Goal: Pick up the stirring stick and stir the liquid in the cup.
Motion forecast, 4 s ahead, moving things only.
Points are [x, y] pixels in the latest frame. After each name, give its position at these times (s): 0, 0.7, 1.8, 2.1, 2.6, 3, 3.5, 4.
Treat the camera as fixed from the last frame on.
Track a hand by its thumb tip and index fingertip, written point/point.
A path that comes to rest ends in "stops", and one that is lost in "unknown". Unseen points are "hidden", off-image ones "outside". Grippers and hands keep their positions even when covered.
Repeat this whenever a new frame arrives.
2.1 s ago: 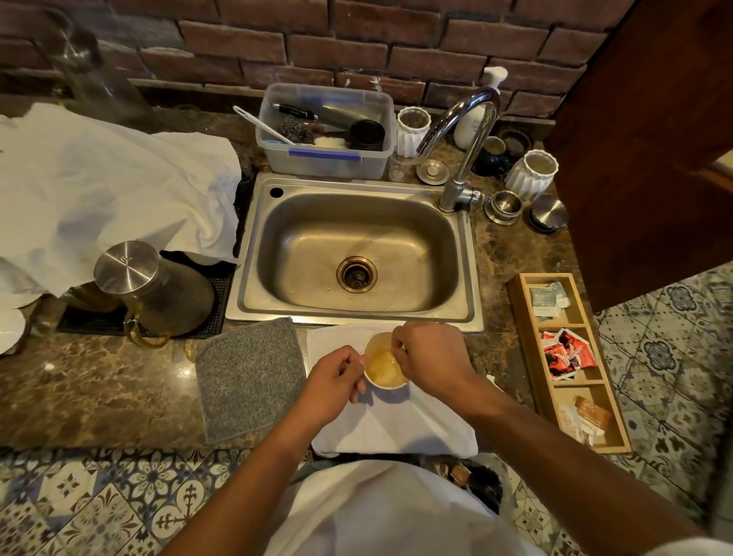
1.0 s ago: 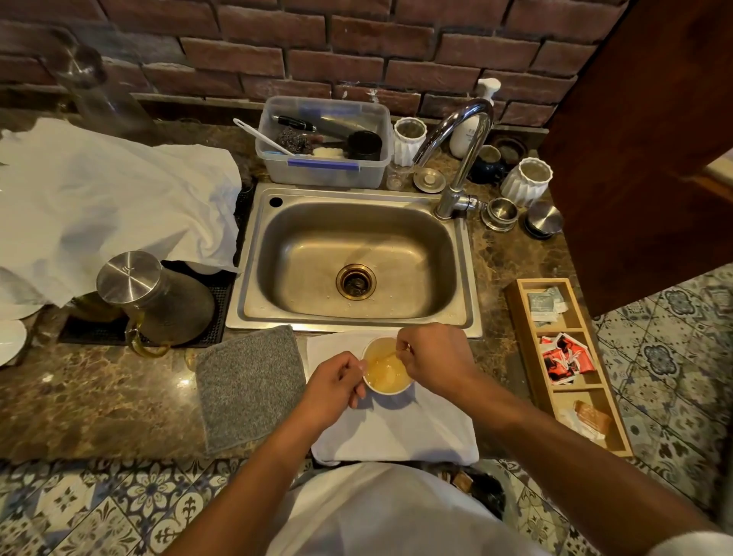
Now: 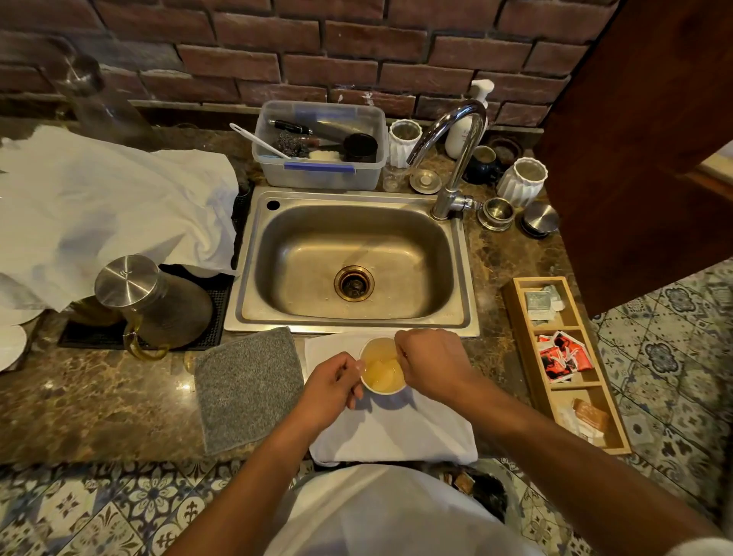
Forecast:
wooden stirring stick: [392, 359] [382, 367] [386, 356] [392, 378] stops
right hand: [395, 354]/[398, 349] [384, 351]/[382, 350] [387, 347]/[389, 341] [399, 369]/[400, 361] [378, 354]/[379, 349] [395, 363]/[398, 348] [377, 354]/[383, 341] [403, 370]/[405, 354]

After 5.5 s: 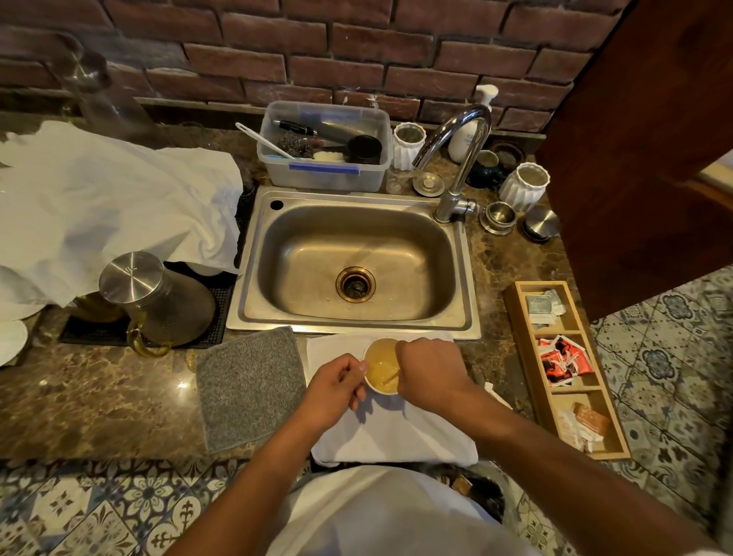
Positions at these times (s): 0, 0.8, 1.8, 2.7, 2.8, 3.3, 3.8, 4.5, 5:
wooden stirring stick: [393, 376] [389, 381] [387, 367] [414, 366] [418, 373] [453, 373] [448, 383] [451, 380] [462, 402]
left hand: [364, 363]/[361, 385] [366, 363]/[363, 383] [366, 362]/[361, 384] [365, 364]/[360, 384] [364, 364]/[357, 388] [365, 363]/[360, 387] [364, 363]/[360, 388] [362, 365]/[360, 388] [384, 312]/[373, 339]
right hand: [396, 376]/[400, 356] [397, 377]/[400, 363] [398, 361]/[399, 361] [438, 392]/[437, 405] [439, 397]/[440, 415] [463, 400]/[460, 416] [452, 407]/[453, 425] [454, 407]/[458, 436] [486, 404]/[485, 421]

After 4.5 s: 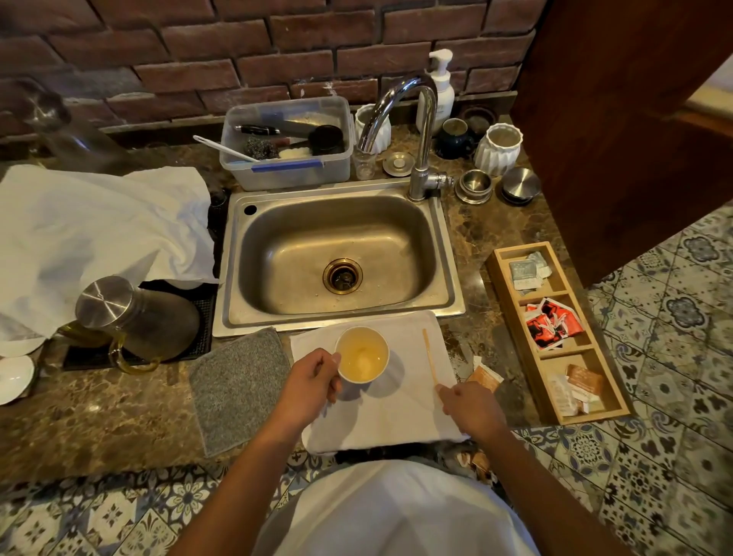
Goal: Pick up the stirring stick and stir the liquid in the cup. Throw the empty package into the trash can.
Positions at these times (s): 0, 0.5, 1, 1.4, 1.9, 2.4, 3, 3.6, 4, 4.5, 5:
wooden stirring stick: [431, 359] [436, 375] stops
orange sugar packet: [486, 378] [482, 372] [484, 381] [485, 380] [484, 380] [486, 381] [488, 372] [516, 338] [538, 328] [519, 340] [534, 402]
small white torn paper strip: [476, 361] [476, 361] [476, 361] [491, 351] [486, 360] [488, 356] [490, 351] [511, 314] [501, 308] [461, 313] [451, 346]
left hand: [336, 355]/[336, 378] [339, 300]/[334, 329] [467, 322]/[470, 309] [490, 353]/[494, 340] [481, 365]/[481, 350] [479, 362]/[474, 363] [486, 351]/[479, 353] [500, 317]/[500, 322] [478, 305]/[487, 314] [445, 306]/[449, 321] [445, 329]/[448, 341]
right hand: [441, 384]/[446, 413] [472, 378]/[472, 395] [485, 368]/[502, 355] [492, 381]/[509, 367] [490, 380]/[505, 374] [491, 382]/[501, 380] [497, 376]/[497, 383] [528, 337]/[518, 345] [551, 332]/[538, 345] [527, 348]/[514, 357] [522, 404]/[526, 401]

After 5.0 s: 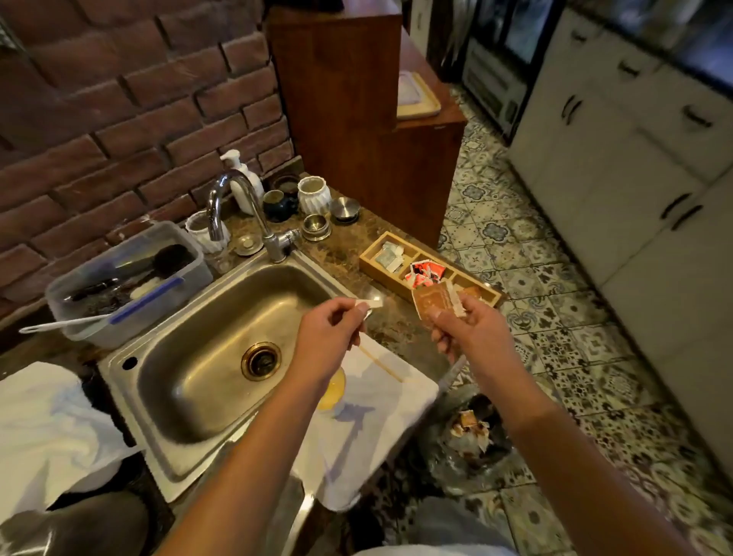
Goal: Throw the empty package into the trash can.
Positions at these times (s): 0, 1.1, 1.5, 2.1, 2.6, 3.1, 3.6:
orange sugar packet: [436, 302] [701, 424] [606, 390] [537, 418] [503, 433] [488, 430] [485, 428]
small white torn paper strip: [370, 304] [622, 390] [553, 374] [493, 404] [475, 422] [476, 427] hidden
left hand: [362, 304]/[369, 311] [621, 389]/[622, 396] [552, 374]/[556, 387] [495, 401]/[493, 404] [477, 419]/[474, 422] [476, 425]/[475, 427] [476, 424]/[469, 429]
right hand: [433, 309]/[433, 307] [695, 433]/[682, 432] [604, 404]/[600, 405] [534, 426]/[531, 429] [500, 437]/[499, 442] [491, 431]/[488, 439] [486, 439]/[484, 447]

